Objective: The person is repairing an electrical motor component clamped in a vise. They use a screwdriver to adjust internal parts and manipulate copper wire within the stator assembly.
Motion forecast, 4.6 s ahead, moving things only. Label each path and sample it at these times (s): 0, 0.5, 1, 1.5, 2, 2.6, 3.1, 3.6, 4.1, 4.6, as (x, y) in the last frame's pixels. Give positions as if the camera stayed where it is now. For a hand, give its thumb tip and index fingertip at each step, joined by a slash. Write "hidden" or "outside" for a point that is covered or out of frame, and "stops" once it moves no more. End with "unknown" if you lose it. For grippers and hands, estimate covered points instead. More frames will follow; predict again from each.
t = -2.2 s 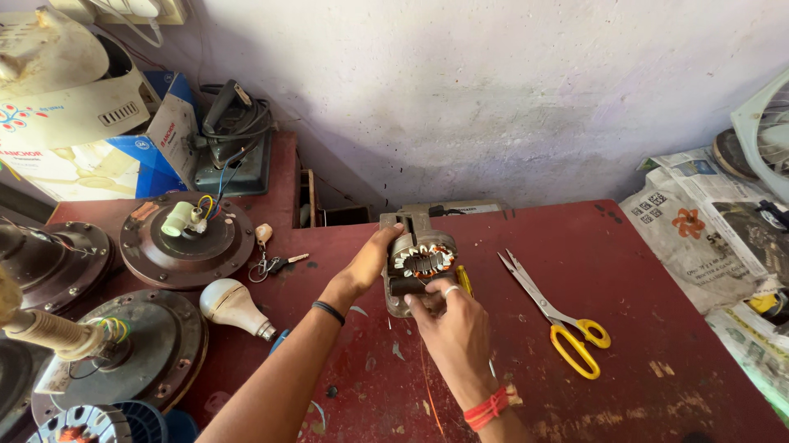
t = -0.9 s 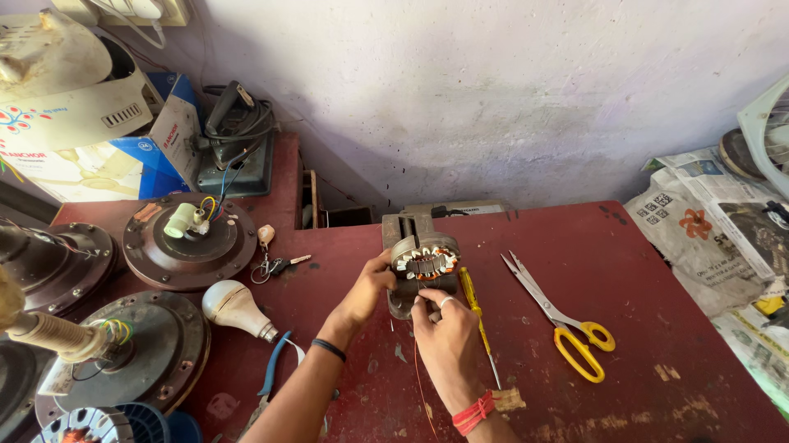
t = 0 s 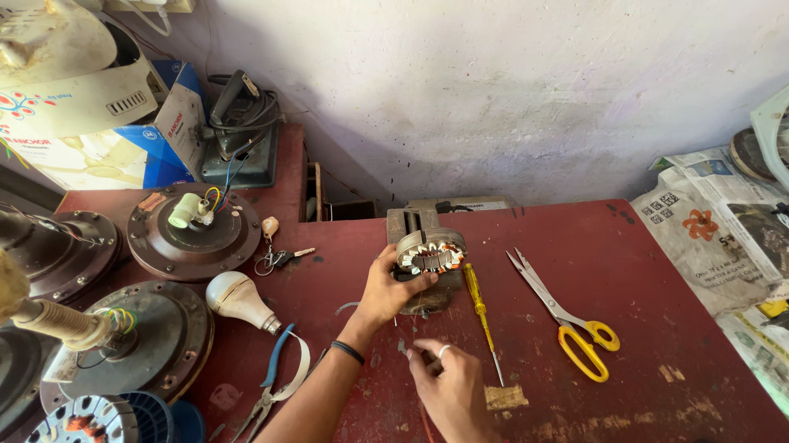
thin copper wire: (414, 338) (416, 328) (419, 317) (421, 318) (419, 322) (415, 320) (419, 319) (415, 322) (423, 311) (423, 317)
left hand: (435, 280)/(427, 257) (434, 276)/(427, 251) (437, 273)/(431, 251) (431, 272)/(430, 254) (431, 274)/(426, 251) (433, 269)/(425, 249) (435, 273)/(427, 250) (436, 278)/(415, 244) (432, 405)/(436, 403) (429, 426)/(432, 442)
right hand: (414, 352)/(415, 341) (440, 279)/(452, 237) (443, 270)/(449, 244) (443, 272)/(450, 245) (442, 272)/(449, 245) (442, 270)/(447, 246) (445, 269)/(450, 246) (447, 279)/(456, 245) (439, 313)/(438, 286) (427, 297)/(425, 284)

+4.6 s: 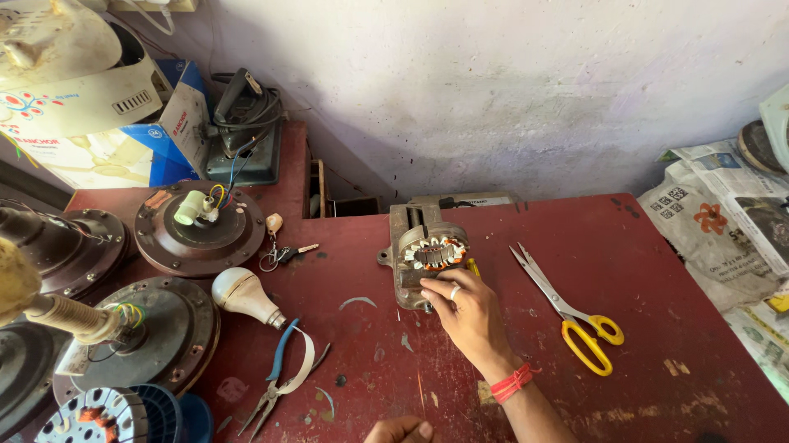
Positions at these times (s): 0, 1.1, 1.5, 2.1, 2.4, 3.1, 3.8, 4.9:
thin copper wire: (422, 314) (409, 307) (425, 299) (428, 295) (431, 305) (403, 311) (408, 299) (427, 308)
left hand: (429, 422)/(433, 438) (409, 285)/(424, 309) (366, 250)/(391, 237) (403, 222)/(432, 238) (405, 225)/(434, 239) (406, 216)/(418, 237) (402, 223)/(425, 235) (403, 228)/(428, 235)
right hand: (426, 294)/(423, 281) (433, 270)/(437, 269) (437, 269)/(441, 270) (429, 265)/(439, 281) (427, 263)/(438, 282) (430, 262)/(433, 273) (433, 266)/(439, 275) (418, 290)/(414, 291)

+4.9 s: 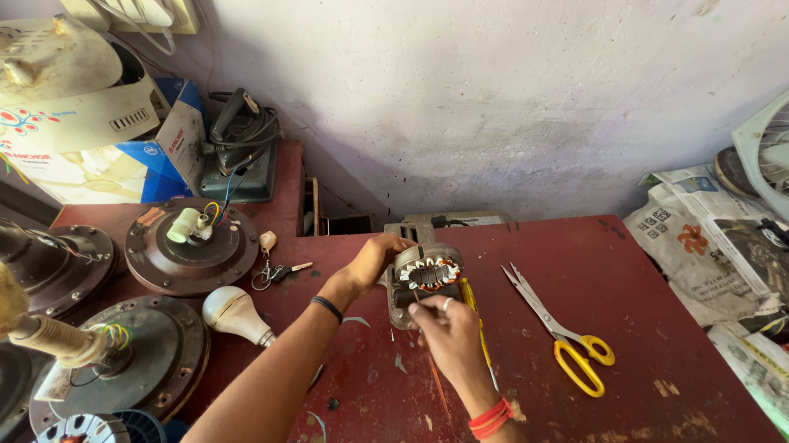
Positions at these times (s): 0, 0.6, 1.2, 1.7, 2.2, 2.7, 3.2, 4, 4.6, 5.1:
left hand: (401, 246)/(425, 252) (413, 253)/(426, 254) (410, 251)/(421, 259) (394, 248)/(412, 261) (419, 292)/(416, 268) (431, 290)/(418, 263) (427, 288)/(414, 261) (424, 285)/(420, 267) (427, 288)/(418, 268) (429, 290)/(423, 261)
right hand: (415, 308)/(412, 309) (435, 303)/(429, 315) (421, 315)/(418, 320) (427, 318)/(426, 321) (423, 328)/(423, 331) (419, 332)/(419, 333) (438, 304)/(438, 305) (439, 285)/(443, 287) (445, 297)/(450, 297) (441, 287)/(444, 293)

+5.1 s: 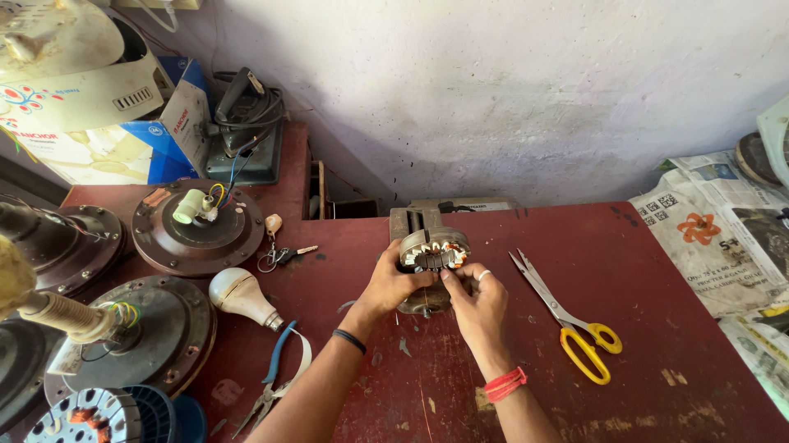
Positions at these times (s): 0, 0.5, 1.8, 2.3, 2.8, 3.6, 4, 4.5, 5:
thin copper wire: (427, 314) (428, 311) (428, 317) (423, 322) (420, 317) (445, 325) (429, 310) (429, 303) (416, 302)
left hand: (435, 277)/(429, 247) (436, 276)/(430, 245) (424, 286)/(387, 266) (398, 411)/(420, 409) (402, 387)/(412, 405) (440, 331)/(445, 362) (418, 335)/(422, 339) (430, 313)/(419, 336) (407, 312)/(387, 299)
right hand: (447, 274)/(449, 280) (437, 292)/(442, 299) (431, 400)/(434, 378) (436, 299)/(435, 277) (426, 286)/(427, 276) (449, 306)/(439, 306) (455, 314)/(443, 319) (433, 302)/(437, 276) (419, 289)/(421, 278)

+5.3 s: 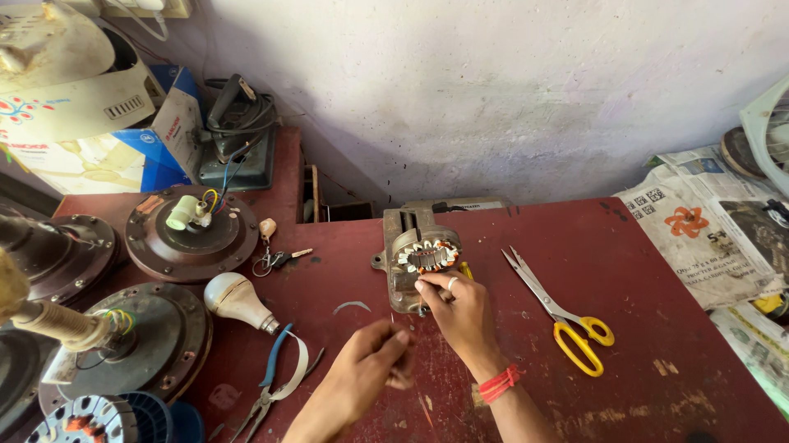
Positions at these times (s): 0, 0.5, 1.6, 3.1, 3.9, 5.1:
thin copper wire: (411, 309) (412, 309) (412, 294) (419, 282) stops
left hand: (405, 330)/(416, 344) (404, 319)/(416, 338) (397, 310)/(404, 325) (417, 268)/(430, 298) (419, 277)/(428, 302) (430, 290)/(433, 270)
right hand: (420, 284)/(421, 276) (423, 281)/(424, 274) (426, 278)/(426, 273) (456, 271)/(450, 237) (430, 270)/(430, 250) (444, 273)/(437, 243)

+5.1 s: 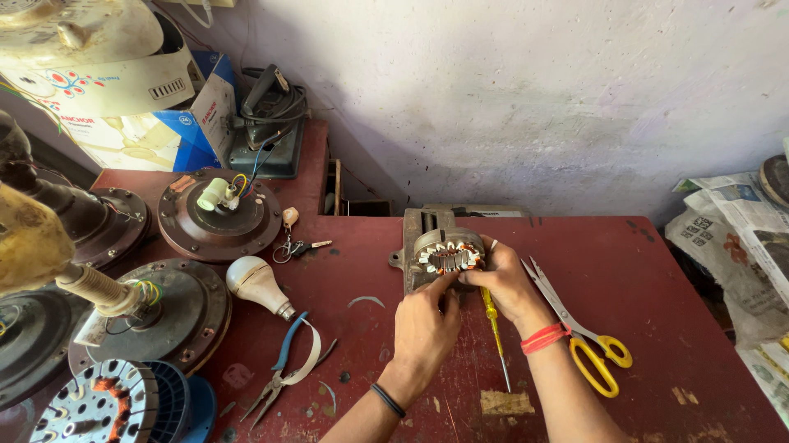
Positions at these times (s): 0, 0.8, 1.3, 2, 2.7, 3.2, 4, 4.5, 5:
yellow-handled screwdriver: (494, 322) (494, 322) (494, 322) (494, 322) hidden hidden (546, 275) (510, 241) (497, 233)
thin copper wire: (444, 283) (439, 285) (441, 290) (437, 301) stops
left hand: (449, 292)/(453, 273) (442, 293)/(435, 290) (445, 305)/(437, 297) (429, 321)/(424, 318) (447, 273)/(435, 246) (447, 273)/(436, 249) (444, 279)/(446, 253) stops
right hand: (463, 278)/(458, 247) (446, 278)/(447, 258) (448, 281)/(446, 254) (457, 281)/(451, 261) (456, 275)/(455, 261) (462, 273)/(456, 267) (534, 287)/(531, 276) (494, 251)/(498, 240) (483, 249)/(482, 232)

